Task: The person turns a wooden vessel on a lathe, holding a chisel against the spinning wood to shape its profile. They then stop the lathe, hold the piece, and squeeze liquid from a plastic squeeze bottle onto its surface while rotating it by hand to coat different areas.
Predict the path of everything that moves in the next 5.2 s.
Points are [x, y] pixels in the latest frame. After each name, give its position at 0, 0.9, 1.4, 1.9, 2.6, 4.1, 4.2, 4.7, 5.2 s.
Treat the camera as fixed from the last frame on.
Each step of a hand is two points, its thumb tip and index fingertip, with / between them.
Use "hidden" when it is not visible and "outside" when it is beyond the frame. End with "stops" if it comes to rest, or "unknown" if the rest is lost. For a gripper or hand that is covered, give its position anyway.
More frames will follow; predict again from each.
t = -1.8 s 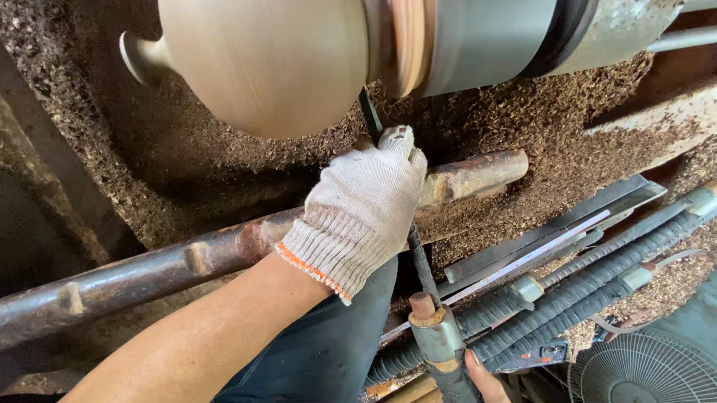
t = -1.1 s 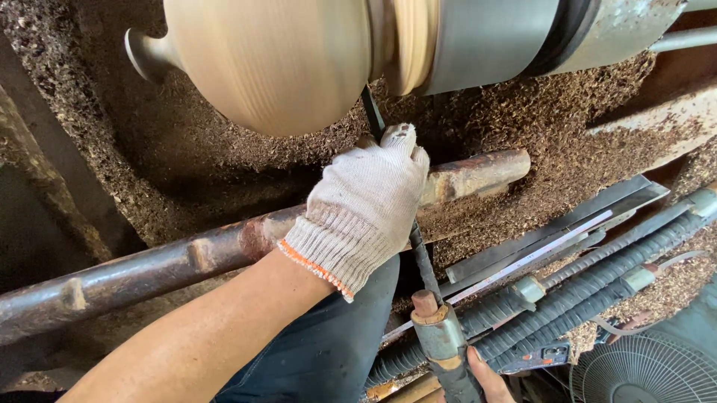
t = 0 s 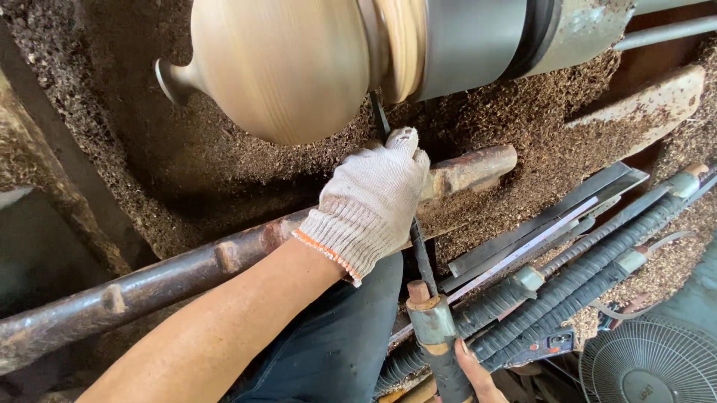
long-handled turning chisel: [428, 311] [423, 312] [417, 314] [447, 269] [435, 294] [410, 292] [407, 293] [405, 292] [425, 277]
round wooden vessel: [282, 63] [282, 63] [299, 58] [247, 52] stops
left hand: [393, 214]/[406, 178] [395, 202]/[406, 179] [348, 93]/outside [237, 192]/[143, 59] [306, 254]/[291, 198] [366, 214]/[358, 193] [365, 216]/[358, 194] [360, 216]/[356, 199] [360, 210]/[353, 192]

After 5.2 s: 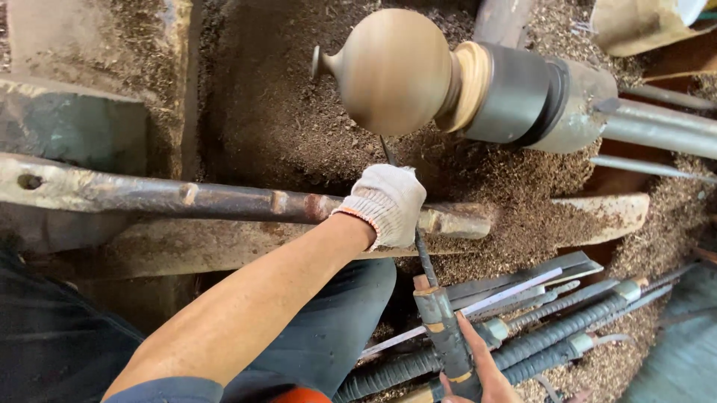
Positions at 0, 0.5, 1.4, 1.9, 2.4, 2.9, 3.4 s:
long-handled turning chisel: [431, 300] [422, 302] [443, 314] [461, 291] [451, 292] [443, 293] [434, 296]
left hand: [403, 225]/[399, 211] [403, 228]/[401, 215] [418, 207]/[423, 197] [417, 222]/[411, 211] [418, 223]/[413, 211] [420, 223]/[416, 206] [422, 229]/[419, 205]
right hand: [442, 385]/[460, 317] [423, 395]/[447, 324] outside/[469, 341] [495, 394]/[489, 314] [475, 395]/[478, 320] [453, 392]/[464, 325] [431, 390]/[448, 331]

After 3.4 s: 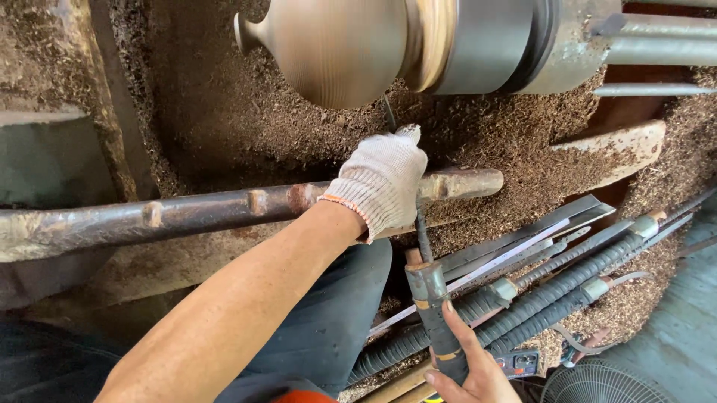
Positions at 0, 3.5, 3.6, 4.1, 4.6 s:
long-handled turning chisel: [425, 275] hidden [275, 366] [227, 322] [235, 318]
left hand: [401, 204]/[395, 176] [72, 196]/[151, 128] [138, 183]/[209, 137] [244, 194]/[309, 170] [266, 195]/[288, 167]

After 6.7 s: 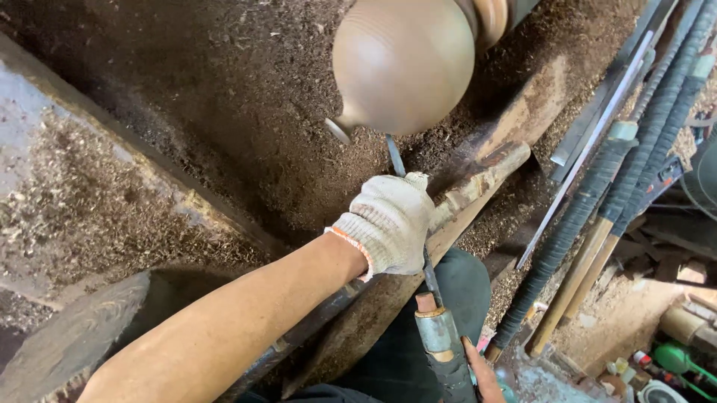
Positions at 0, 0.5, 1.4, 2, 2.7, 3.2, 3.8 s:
long-handled turning chisel: [434, 322] [447, 296] [435, 283] [453, 291] [567, 287] outside [666, 125]
left hand: [409, 246]/[407, 228] [417, 250]/[405, 224] [420, 256]/[406, 217] [423, 249]/[417, 225] [420, 180]/[386, 151] [381, 140]/[344, 109] [353, 282]/[294, 216]
right hand: [457, 368]/[462, 337] [479, 308]/[465, 304] [459, 284]/[439, 297] [483, 334]/[478, 299] [580, 382]/[605, 317] [659, 210]/[686, 174] [607, 165]/[653, 149]

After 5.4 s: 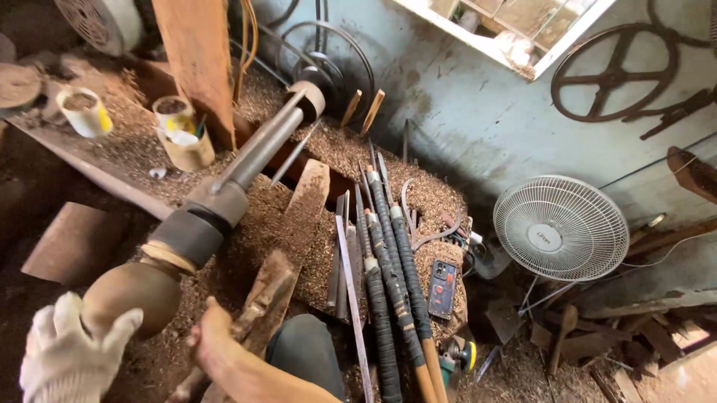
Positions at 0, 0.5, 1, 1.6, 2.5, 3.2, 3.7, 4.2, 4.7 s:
round wooden vessel: [131, 300] [129, 297] [126, 294] [157, 275] [156, 272] [163, 270] [165, 272] [166, 274] [153, 269]

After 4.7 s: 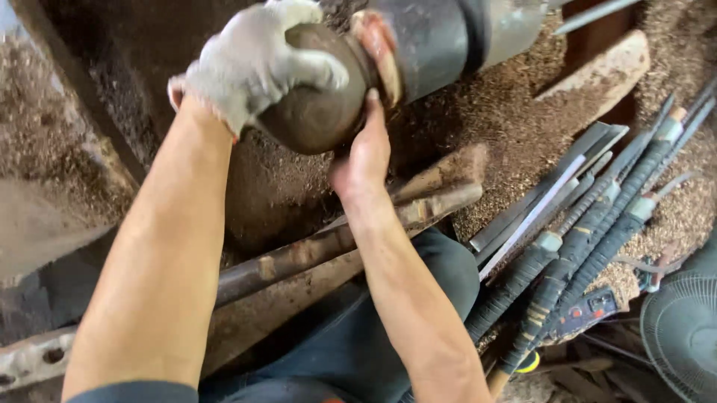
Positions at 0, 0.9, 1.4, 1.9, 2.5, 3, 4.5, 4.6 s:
round wooden vessel: [311, 90] [314, 85] [312, 88] [318, 84] [311, 84] [302, 91] [304, 91] [298, 96]
cylindrical lathe chuck: [423, 40] [423, 40] [395, 6] [393, 26] stops
left hand: [341, 86]/[316, 25] [346, 153]/[281, 47] [345, 147]/[306, 79] [352, 147]/[303, 55] [342, 147]/[301, 52] [336, 153]/[294, 58] [336, 160]/[289, 58] [335, 161]/[286, 62]
right hand: [373, 97]/[352, 84] [405, 129]/[426, 72] [392, 128]/[374, 87] [421, 144]/[419, 124] [438, 170]/[438, 163] [380, 93]/[364, 77] outside outside

